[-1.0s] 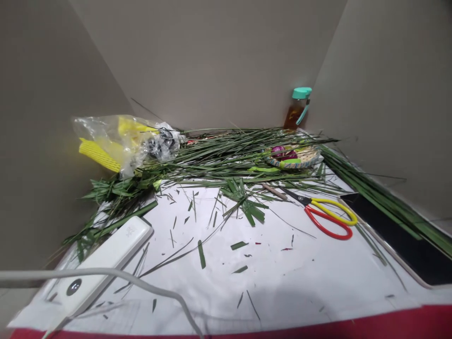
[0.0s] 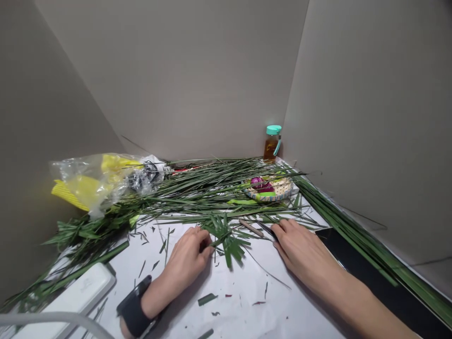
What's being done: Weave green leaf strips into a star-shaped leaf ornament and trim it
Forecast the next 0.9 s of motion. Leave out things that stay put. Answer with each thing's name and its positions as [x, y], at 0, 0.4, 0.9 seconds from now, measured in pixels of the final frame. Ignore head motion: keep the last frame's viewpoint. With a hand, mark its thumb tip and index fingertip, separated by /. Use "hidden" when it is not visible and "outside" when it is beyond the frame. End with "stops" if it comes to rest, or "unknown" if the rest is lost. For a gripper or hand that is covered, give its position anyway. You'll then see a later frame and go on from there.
star-shaped woven green leaf ornament: [225, 238] [211, 221] [209, 217]
left hand: [216, 244]/[214, 233] [191, 224]/[192, 227] [178, 228]/[184, 231]
right hand: [282, 238]/[275, 239] [280, 234]/[270, 234] [269, 231]/[267, 236]

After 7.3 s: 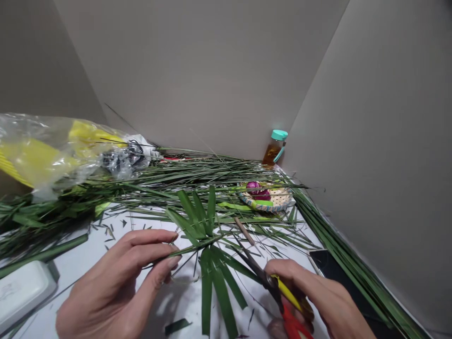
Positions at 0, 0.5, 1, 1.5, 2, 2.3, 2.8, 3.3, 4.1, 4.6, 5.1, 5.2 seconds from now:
star-shaped woven green leaf ornament: [208, 247] [209, 244] [205, 237] [216, 274] [199, 331] [179, 312] [199, 275] [178, 332] outside outside [160, 287] [159, 284]
scissors with red and yellow handles: hidden hidden hidden [287, 247] [283, 281] [233, 282] [241, 261] [246, 260] [231, 277] [233, 272] [273, 302] [278, 306]
left hand: [167, 256]/[179, 256] [169, 252]/[178, 255] [175, 245]/[179, 252] [182, 260]/[182, 263] [163, 265]/[170, 299] [158, 262]/[171, 284] [147, 252]/[149, 255] [186, 329]/[185, 320] outside/[186, 326] [188, 302]/[195, 273] [167, 275]/[166, 258] [166, 272]/[169, 254]

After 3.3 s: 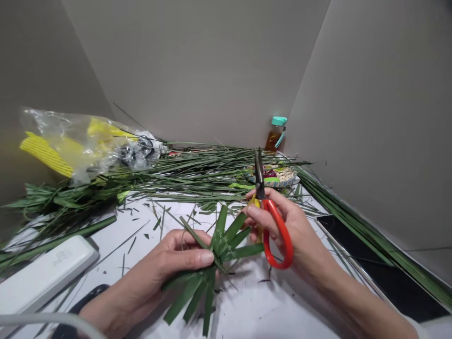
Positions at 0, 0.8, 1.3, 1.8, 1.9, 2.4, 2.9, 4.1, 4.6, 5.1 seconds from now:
star-shaped woven green leaf ornament: [215, 258] [221, 285] [214, 282] [192, 237] [191, 235] [195, 240] [203, 250] [197, 242] [200, 251] [200, 252]
scissors with red and yellow handles: [263, 204] [252, 218] [253, 217] [288, 243] [293, 248] [288, 263] [281, 260] [278, 258] stops
left hand: [221, 254]/[218, 255] [227, 269]/[218, 263] [220, 237]/[218, 228] [197, 226]/[193, 218] [196, 225]/[194, 215] [199, 228]/[192, 218] [209, 233]/[202, 225] [201, 227]/[194, 221] [206, 234]/[197, 231] [207, 236]/[199, 234]
right hand: [241, 208]/[245, 200] [229, 243]/[239, 209] [231, 238]/[240, 207] [276, 257]/[266, 231] [282, 258]/[270, 233] [283, 281]/[268, 247] [268, 277]/[258, 255] [272, 261]/[256, 253] [278, 257]/[255, 257] [282, 264]/[260, 260]

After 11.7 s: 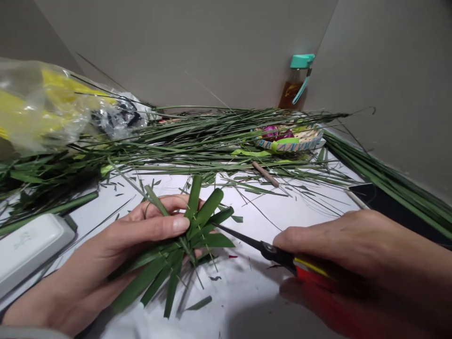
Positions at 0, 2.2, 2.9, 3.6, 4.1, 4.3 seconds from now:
star-shaped woven green leaf ornament: [185, 244] [187, 243] [209, 278] [219, 204] hidden hidden
scissors with red and yellow handles: hidden [277, 260] [280, 212] [331, 171] hidden hidden
left hand: [195, 200]/[194, 196] [196, 226]/[181, 214] [211, 251]/[204, 236] unknown

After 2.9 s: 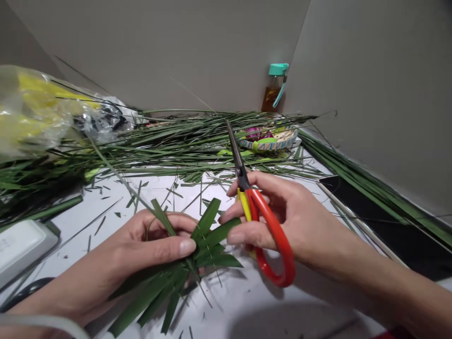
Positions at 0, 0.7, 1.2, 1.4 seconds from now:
star-shaped woven green leaf ornament: [189, 261] [196, 194] [149, 204] hidden
scissors with red and yellow handles: [249, 199] [280, 162] hidden hidden
right hand: [222, 236]/[235, 201] [241, 172]/[257, 159] unknown

